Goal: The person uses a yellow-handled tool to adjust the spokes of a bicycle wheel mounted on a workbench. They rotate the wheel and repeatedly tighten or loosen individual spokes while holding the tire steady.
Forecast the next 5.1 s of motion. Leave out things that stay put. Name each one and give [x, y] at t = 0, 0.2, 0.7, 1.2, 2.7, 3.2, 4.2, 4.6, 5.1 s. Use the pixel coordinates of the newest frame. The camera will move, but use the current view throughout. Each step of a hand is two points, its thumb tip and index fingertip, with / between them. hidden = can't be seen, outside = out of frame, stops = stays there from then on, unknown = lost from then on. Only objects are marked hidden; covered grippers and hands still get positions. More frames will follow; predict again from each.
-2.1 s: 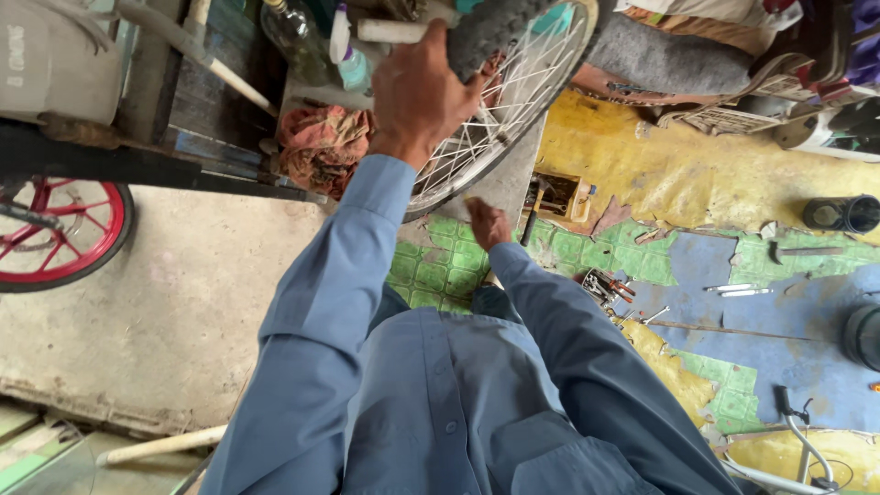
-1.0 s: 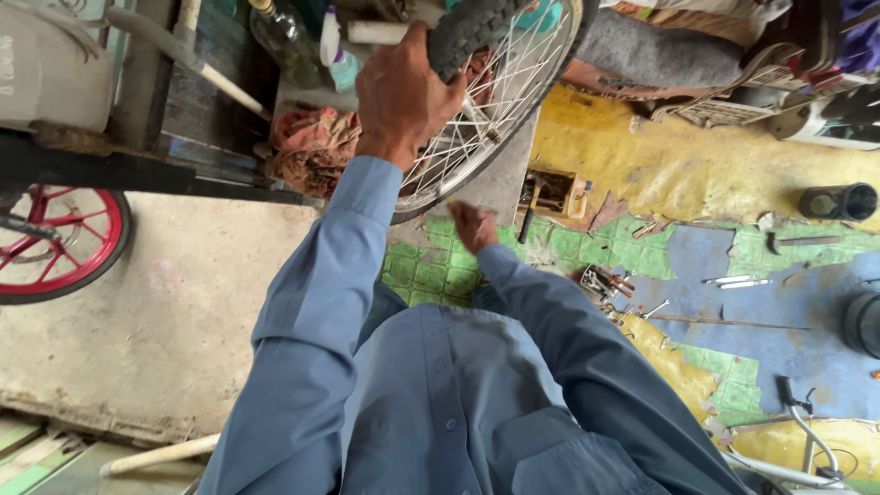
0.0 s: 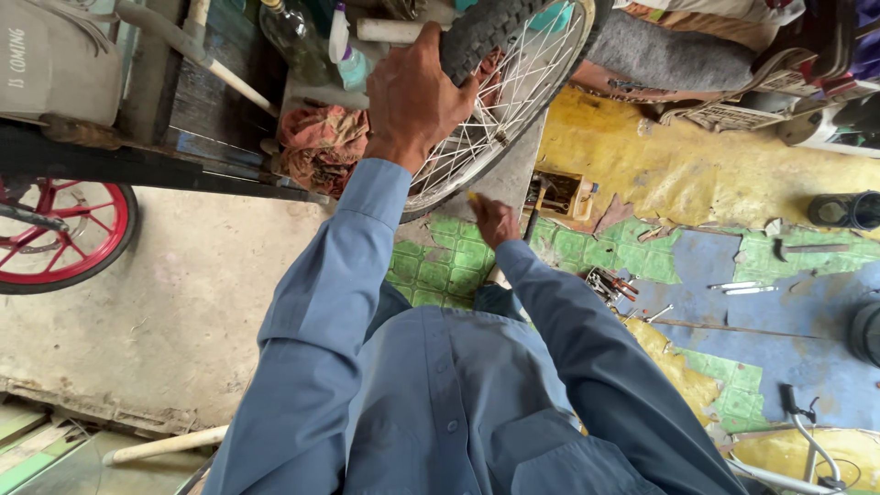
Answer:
bicycle wheel with knobby black tire: [492, 94] [495, 94] [499, 93] [512, 87] [536, 90] [526, 83] [540, 91] stops
small yellow-handled tool: [474, 201] [471, 202] [486, 189] [480, 182] [462, 190] [459, 192] stops
left hand: [472, 72]/[441, 45] [474, 72]/[442, 45] [479, 72]/[449, 46] [495, 100]/[471, 47] [505, 103]/[489, 40] [495, 96]/[475, 42] [510, 124]/[491, 72] [499, 114]/[481, 53] [504, 121]/[488, 63]
right hand: [464, 191]/[468, 182] [465, 189]/[469, 183] [480, 180]/[481, 182] [479, 174]/[480, 183] [454, 187]/[460, 192] [452, 187]/[454, 195] [449, 190]/[453, 208] [451, 194]/[454, 217] [446, 189]/[458, 213]

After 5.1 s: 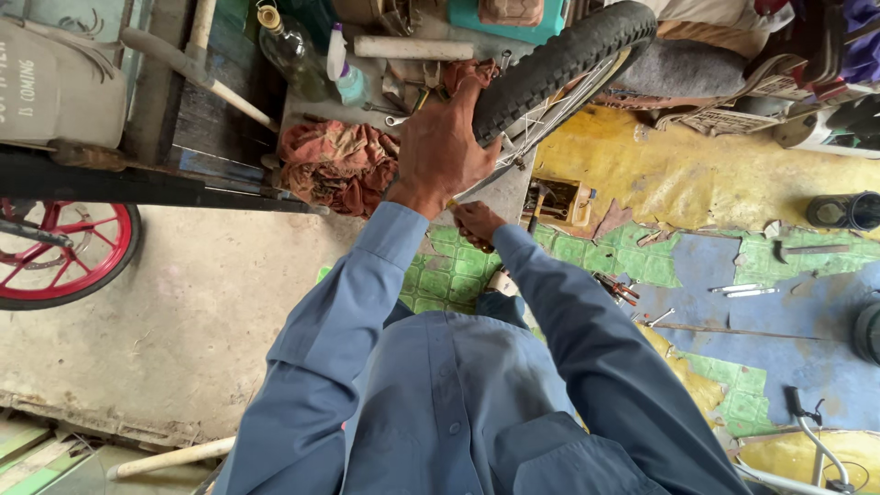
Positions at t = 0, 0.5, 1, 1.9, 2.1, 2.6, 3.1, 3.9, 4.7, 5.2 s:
small yellow-handled tool: [452, 206] [455, 205] [456, 205] [457, 205] [461, 204] [456, 207] [447, 217] [455, 212] [439, 222] [454, 215]
left hand: [497, 136]/[480, 81] [496, 139]/[477, 91] [508, 148]/[488, 103] [500, 134]/[479, 89] [500, 135]/[479, 89] [496, 126]/[476, 75] [491, 106]/[466, 70] [492, 103]/[468, 70] [490, 102]/[464, 69] [486, 107]/[459, 74]
right hand: [444, 200]/[456, 224] [446, 200]/[460, 222] [446, 206]/[455, 219] [450, 201]/[455, 208] [452, 204]/[458, 211] [447, 203]/[453, 215] [444, 208]/[450, 221] [449, 203]/[453, 214] [435, 216]/[435, 217] [450, 210]/[448, 213]

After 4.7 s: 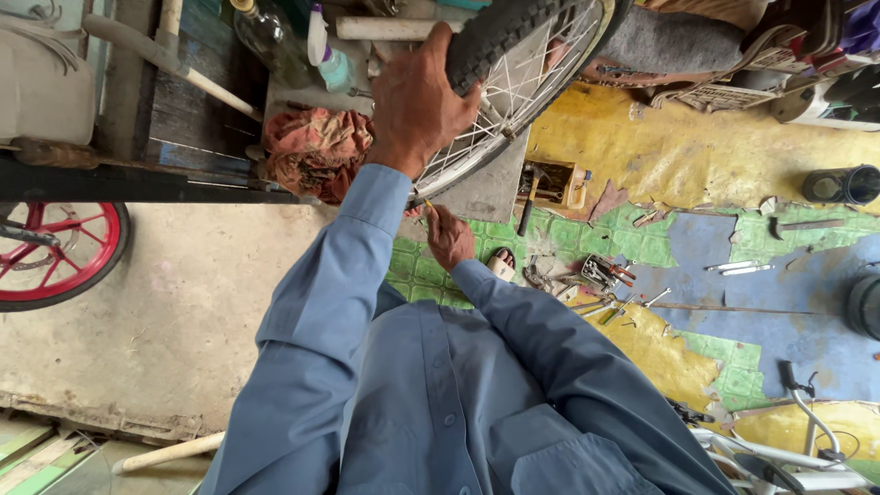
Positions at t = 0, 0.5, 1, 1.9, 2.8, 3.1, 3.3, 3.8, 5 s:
small yellow-handled tool: [430, 210] [445, 202] [444, 197] [450, 197] [442, 198] [443, 195] [441, 196] [440, 205] [443, 209]
left hand: [477, 83]/[449, 48] [473, 89]/[443, 54] [474, 91]/[444, 56] [474, 88]/[443, 50] [474, 89]/[442, 48] [472, 90]/[441, 56] [470, 90]/[439, 53] [473, 85]/[439, 53] [485, 114]/[459, 56]
right hand: [426, 204]/[427, 204] [441, 197]/[440, 200] [441, 183]/[438, 191] [441, 187]/[435, 200] [442, 187]/[437, 199] [439, 184]/[434, 193] [440, 185]/[435, 196] [441, 195]/[434, 204] [443, 200]/[437, 213]

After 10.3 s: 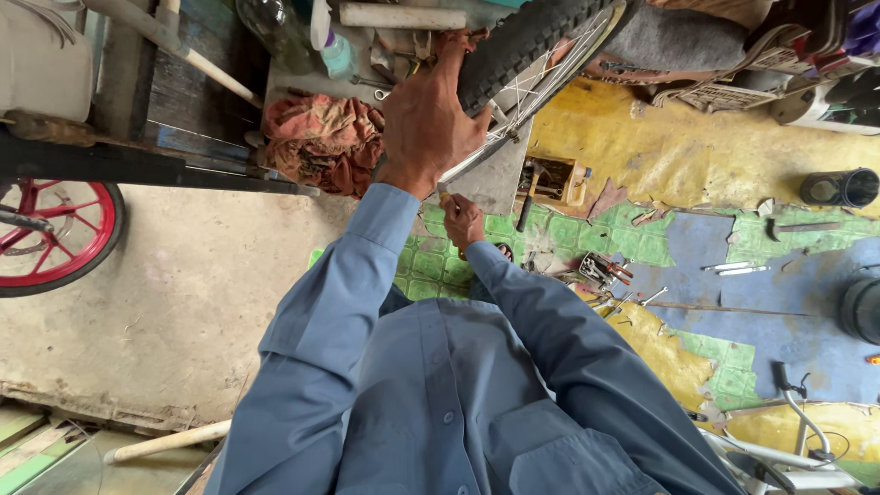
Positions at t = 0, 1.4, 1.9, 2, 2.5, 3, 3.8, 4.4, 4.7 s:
right hand: [443, 188]/[437, 195] [446, 190]/[440, 196] [444, 191]/[439, 198] [443, 190]/[439, 196] [438, 190]/[435, 196] [431, 201]/[425, 211] [432, 199]/[431, 203] [430, 197]/[429, 201] [434, 192]/[433, 196]

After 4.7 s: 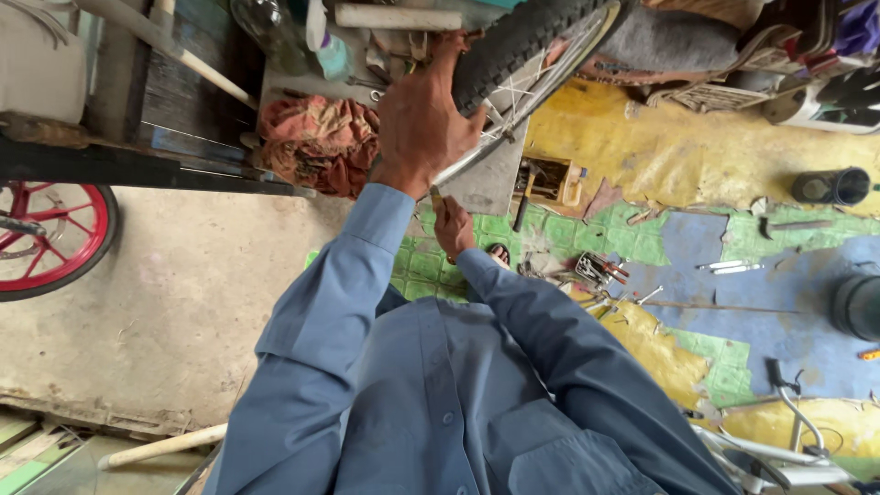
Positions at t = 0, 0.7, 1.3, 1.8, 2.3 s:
left hand: [482, 101]/[454, 32] [480, 101]/[454, 42] [488, 125]/[461, 80] [489, 134]/[466, 84] [490, 136]/[467, 81]
right hand: [429, 193]/[429, 196] [425, 198]/[426, 199] [440, 183]/[436, 188] [448, 185]/[448, 179] [446, 183]/[444, 171]

